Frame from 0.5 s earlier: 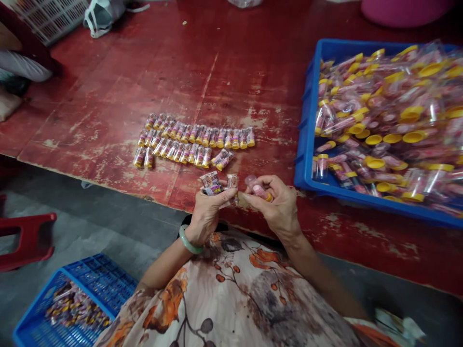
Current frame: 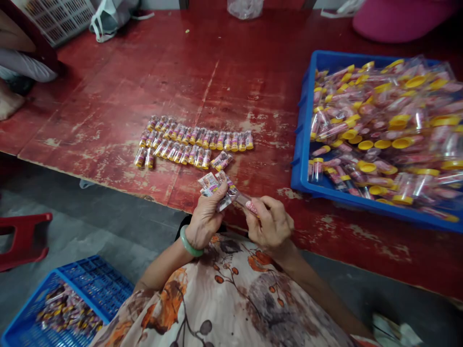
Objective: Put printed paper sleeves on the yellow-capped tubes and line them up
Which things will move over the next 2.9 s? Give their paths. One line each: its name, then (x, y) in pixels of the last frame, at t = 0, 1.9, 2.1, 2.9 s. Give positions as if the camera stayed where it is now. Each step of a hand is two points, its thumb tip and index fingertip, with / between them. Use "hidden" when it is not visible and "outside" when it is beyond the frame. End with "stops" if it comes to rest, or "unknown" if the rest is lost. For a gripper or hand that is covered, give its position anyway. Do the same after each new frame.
stack of printed paper sleeves: (213, 185) hidden hidden (241, 196)
yellow-capped tube: (246, 202) (238, 187) (266, 205) (260, 203)
right hand: (247, 208)/(250, 200) (253, 213)/(255, 205) (290, 226)/(285, 213) (280, 219)/(279, 222)

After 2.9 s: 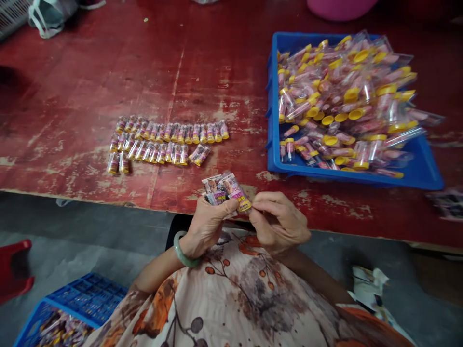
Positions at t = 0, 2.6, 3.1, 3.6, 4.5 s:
stack of printed paper sleeves: (215, 189) (150, 205) (173, 207) (173, 198) (190, 186)
yellow-capped tube: (237, 192) (108, 166) stops
left hand: (241, 199)/(236, 194) (145, 195)/(153, 199) (175, 205)/(178, 198) (171, 193)/(175, 192) (202, 177)/(202, 182)

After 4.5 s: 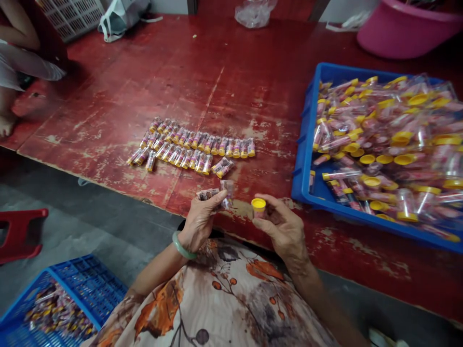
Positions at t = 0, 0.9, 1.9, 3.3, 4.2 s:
stack of printed paper sleeves: (213, 197) (228, 201) (232, 205) (240, 215) (237, 213)
yellow-capped tube: (259, 207) (271, 232) (261, 214) (265, 213) (260, 212)
left hand: (228, 191)/(225, 195) (241, 191)/(237, 190) (252, 202)/(248, 205) (266, 220)/(262, 215) (260, 216)/(260, 213)
right hand: (253, 218)/(255, 200) (259, 233)/(277, 239) (263, 234)/(267, 219) (275, 229)/(268, 222) (268, 227)/(264, 218)

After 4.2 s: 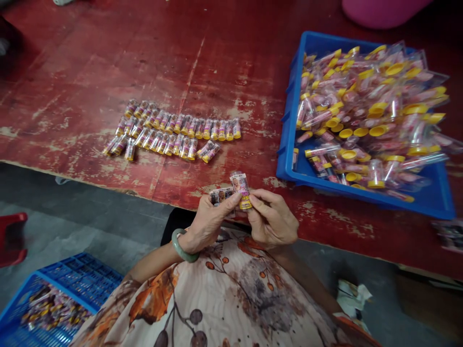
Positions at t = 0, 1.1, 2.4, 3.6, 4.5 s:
stack of printed paper sleeves: (221, 196) (207, 201) hidden (211, 180) (187, 183)
yellow-capped tube: (242, 191) (227, 194) hidden (125, 157) (125, 157)
yellow-capped tube: hidden hidden hidden (240, 198) (229, 194)
left hand: (243, 195)/(244, 193) (230, 203)/(228, 198) unknown
right hand: (252, 205)/(247, 197) (237, 209)/(236, 202) (281, 188)/(274, 187) (232, 188)/(233, 192) (226, 199)/(231, 189)

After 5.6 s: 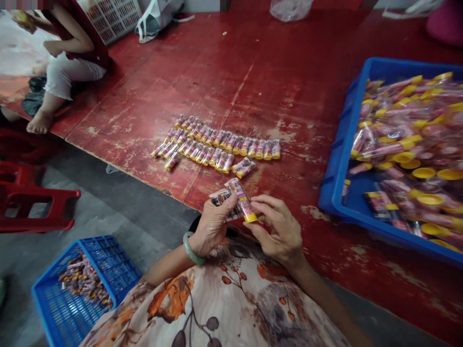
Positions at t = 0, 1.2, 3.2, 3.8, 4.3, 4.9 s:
stack of printed paper sleeves: (223, 200) (218, 205) hidden (138, 171) (150, 157) (157, 157)
yellow-capped tube: (244, 203) (237, 199) (175, 165) (175, 157) stops
left hand: (238, 194)/(238, 197) (236, 204)/(233, 206) (178, 177)/(177, 177) (141, 162)/(150, 163) (146, 149)/(154, 147) (151, 150)/(157, 145)
right hand: (253, 221)/(252, 205) (247, 213)/(240, 204) unknown

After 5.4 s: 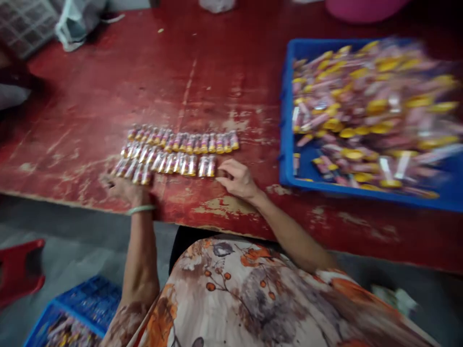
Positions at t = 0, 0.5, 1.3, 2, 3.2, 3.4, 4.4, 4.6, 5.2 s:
stack of printed paper sleeves: (108, 180) (219, 198) (242, 189) (235, 184) hidden hidden (226, 211) stops
yellow-capped tube: hidden hidden (267, 210) (290, 207) (244, 188) (245, 199) (248, 206) stops
left hand: (102, 178)/(112, 170) (225, 184)/(225, 185) (263, 191)/(252, 186) (251, 178)/(239, 178) unknown
right hand: (219, 177)/(217, 175) (319, 161)/(318, 161) (257, 197)/(257, 200) (288, 212)/(290, 202) (245, 217)/(249, 199) (256, 224)/(249, 207) (261, 219)/(258, 217) (260, 219)/(259, 217) (259, 220)/(258, 214)

